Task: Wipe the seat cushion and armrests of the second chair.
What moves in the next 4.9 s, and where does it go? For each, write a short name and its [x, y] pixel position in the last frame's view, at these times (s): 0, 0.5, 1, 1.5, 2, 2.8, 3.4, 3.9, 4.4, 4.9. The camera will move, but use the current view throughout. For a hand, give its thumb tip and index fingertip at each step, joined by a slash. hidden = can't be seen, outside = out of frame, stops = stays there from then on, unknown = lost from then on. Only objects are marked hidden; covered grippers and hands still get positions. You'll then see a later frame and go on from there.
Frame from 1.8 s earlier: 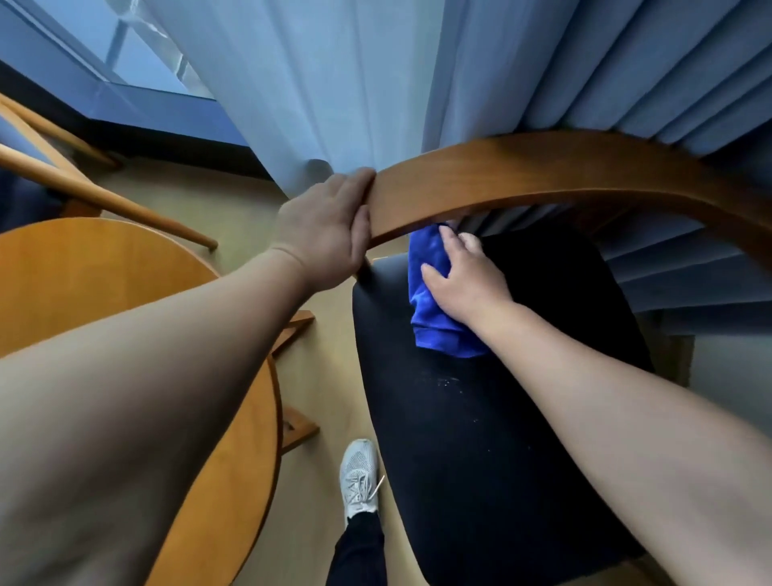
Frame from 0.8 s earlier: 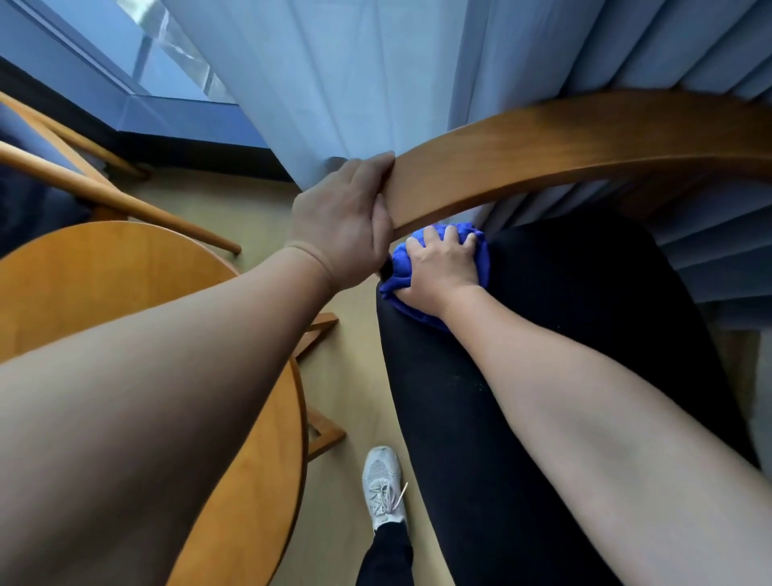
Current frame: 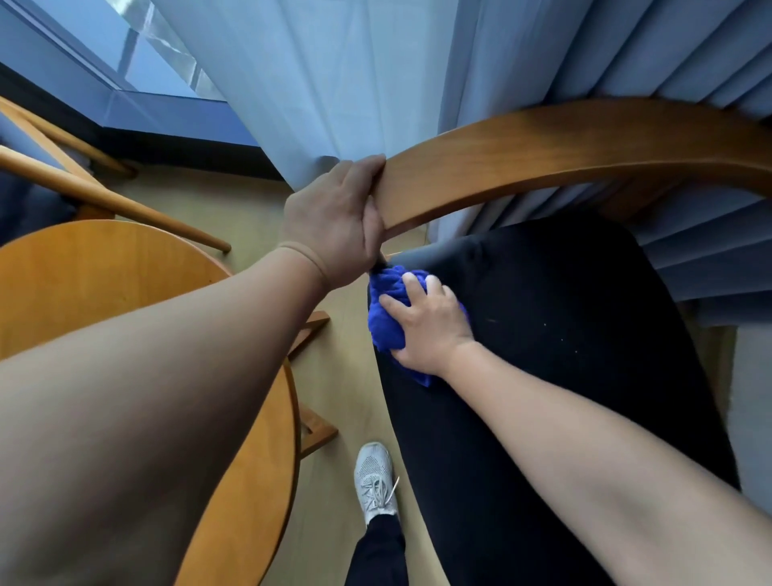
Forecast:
blue cleaning cloth: [408, 314] [422, 311] [477, 255] [423, 386] [431, 377] [507, 277] [451, 413] [513, 317] [542, 320] [632, 308]
left hand: [374, 199]/[376, 155] [372, 199]/[375, 155] [370, 199]/[375, 153] [370, 201]/[374, 155] [370, 200]/[375, 154] [369, 202]/[373, 156] [380, 201]/[382, 152] [417, 378]/[429, 341] [439, 390]/[448, 343] [432, 399]/[445, 344]
right hand: [388, 346]/[381, 291] [438, 354]/[416, 309] [451, 255]/[479, 218] [419, 422]/[418, 381] [450, 416]/[425, 375] [484, 284]/[509, 241] [449, 470]/[443, 413] [499, 342]/[504, 292] [561, 363]/[545, 318] [621, 337]/[634, 293]

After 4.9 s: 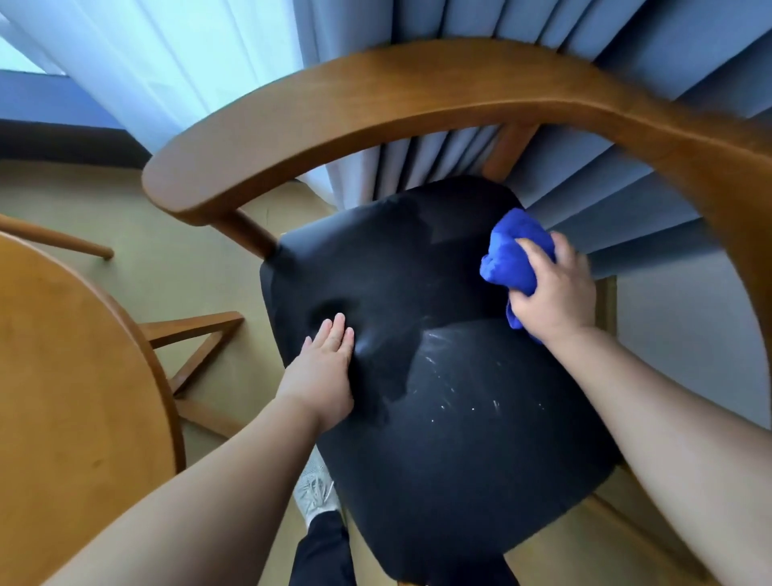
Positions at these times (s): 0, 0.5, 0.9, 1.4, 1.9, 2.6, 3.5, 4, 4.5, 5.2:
blue cleaning cloth: [519, 259] [394, 215] [522, 232] [555, 269] [529, 303] [378, 392] [576, 323] [543, 340] [401, 448] [591, 365]
left hand: [340, 378]/[349, 319] [348, 385]/[349, 321] [348, 387]/[349, 321] [328, 359]/[353, 312] [349, 313]/[389, 285] [282, 359]/[327, 336] [349, 357]/[368, 340] [341, 356]/[363, 345] [317, 370]/[359, 355] [364, 379]/[396, 365]
right hand: [512, 288]/[518, 244] [398, 243]/[391, 195] [520, 248]/[523, 208] [545, 275]/[564, 252] [499, 315]/[542, 271] [357, 443]/[372, 384] [558, 324]/[592, 301] [520, 362]/[548, 326] [377, 501]/[396, 439] [580, 377]/[604, 340]

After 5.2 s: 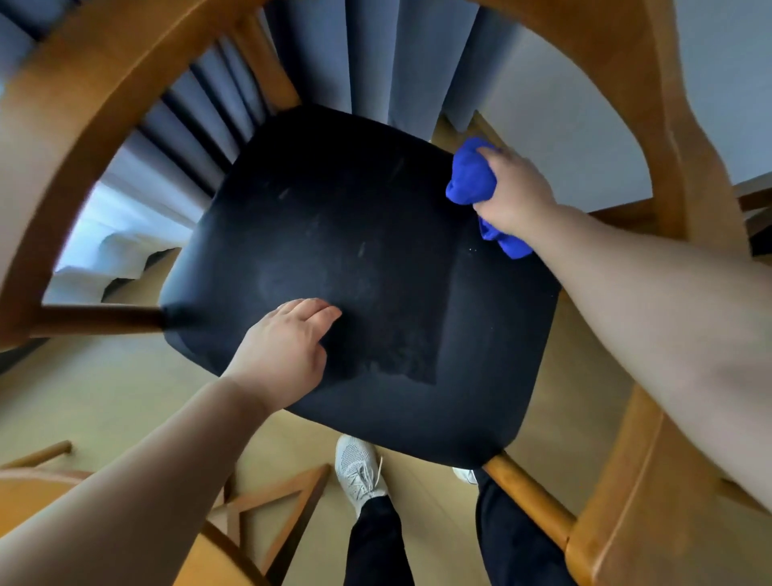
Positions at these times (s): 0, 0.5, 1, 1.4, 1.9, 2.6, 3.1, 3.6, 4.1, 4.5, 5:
blue cleaning cloth: [481, 187] [470, 247] [444, 352] [521, 200] [522, 236] [487, 359] [445, 425] [318, 402] [271, 388] [412, 442] [363, 375]
left hand: [307, 347]/[329, 316] [306, 351]/[331, 318] [305, 386]/[334, 348] [326, 354]/[354, 319] [328, 337]/[352, 309] [272, 418]/[296, 380] [244, 500]/[269, 445] [187, 528]/[214, 469] [166, 558]/[185, 495] [204, 560]/[220, 502] [212, 551]/[236, 496]
right hand: [480, 204]/[476, 160] [471, 297]/[466, 238] [449, 384]/[446, 326] [521, 227]/[533, 166] [513, 271]/[526, 214] [465, 394]/[489, 338] [431, 486]/[434, 420] [356, 444]/[309, 402] [296, 412]/[241, 395] [460, 501]/[409, 467] [385, 404]/[334, 368]

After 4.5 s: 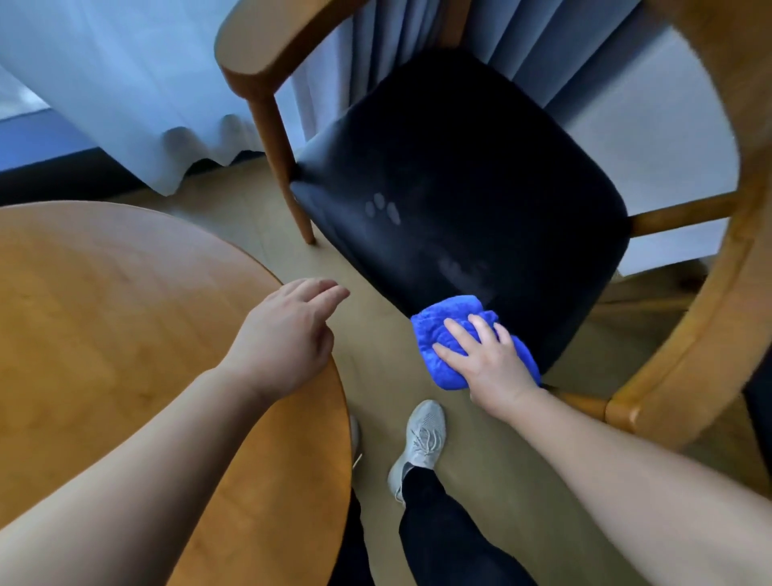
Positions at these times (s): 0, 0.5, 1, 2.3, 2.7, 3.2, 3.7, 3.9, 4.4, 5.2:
blue cleaning cloth: [464, 342] [457, 259] [483, 330] hidden hidden outside outside outside [266, 12] outside
left hand: [321, 327]/[346, 288] [330, 320]/[360, 288] [347, 322]/[378, 291] unknown
right hand: [493, 399]/[455, 362] [467, 289]/[434, 248] [482, 369]/[464, 318] unknown

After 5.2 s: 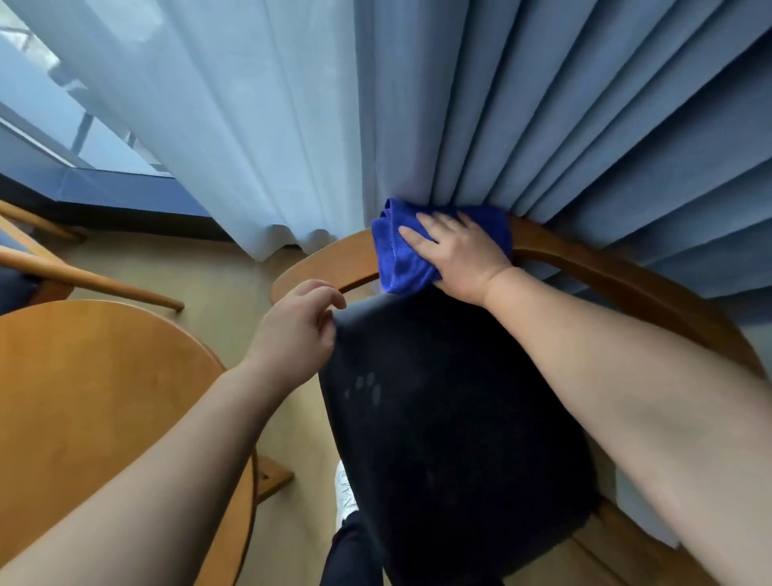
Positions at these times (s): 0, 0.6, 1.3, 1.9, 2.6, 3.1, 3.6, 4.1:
blue cleaning cloth: [432, 244] [520, 247] [628, 281] [694, 322] [737, 386] [739, 453] [714, 538] outside
left hand: [327, 315]/[343, 307] [409, 309]/[424, 304] [498, 330]/[515, 327] [556, 357]/[573, 356] [547, 387]/[566, 391] [538, 437]/[557, 437] [500, 526]/[525, 505] outside
right hand: [440, 281]/[412, 233] [513, 272]/[497, 217] [613, 301]/[609, 240] [664, 332]/[694, 264] [698, 387]/outside [694, 447]/outside [673, 522]/[771, 517] outside

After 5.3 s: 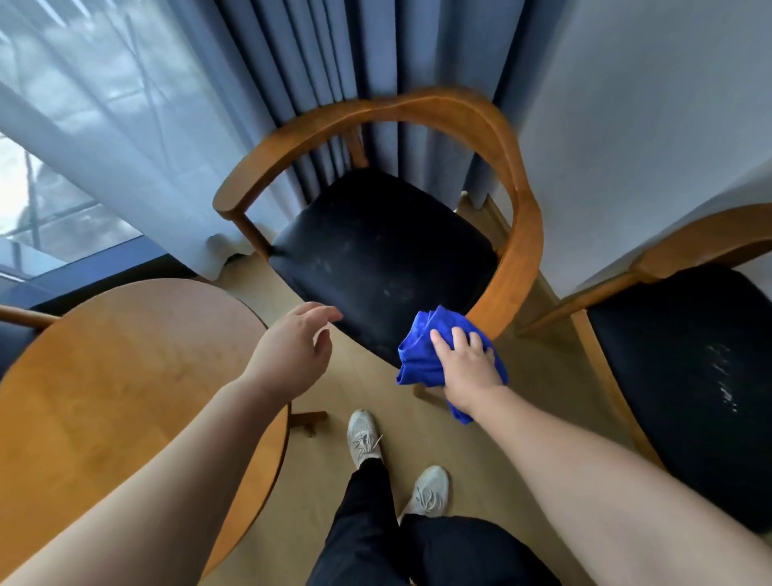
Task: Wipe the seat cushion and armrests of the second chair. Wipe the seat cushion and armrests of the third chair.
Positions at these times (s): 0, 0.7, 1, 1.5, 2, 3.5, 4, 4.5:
blue cleaning cloth: [446, 355] [460, 255] [435, 212] [431, 136] [438, 121] [452, 127] [420, 109] [408, 60]
left hand: [323, 327]/[340, 308] [314, 237]/[333, 224] [324, 201]/[340, 187] [347, 170]/[358, 159] [374, 184]/[383, 176] [362, 180]/[372, 174] [356, 157]/[362, 150] [385, 19]/[379, 16]
right hand: [443, 381]/[436, 328] [479, 256]/[445, 225] [460, 213]/[432, 189] [442, 131]/[418, 130] [442, 141]/[424, 129] [459, 141]/[452, 134] [424, 114]/[403, 109] [439, 71]/[405, 47]

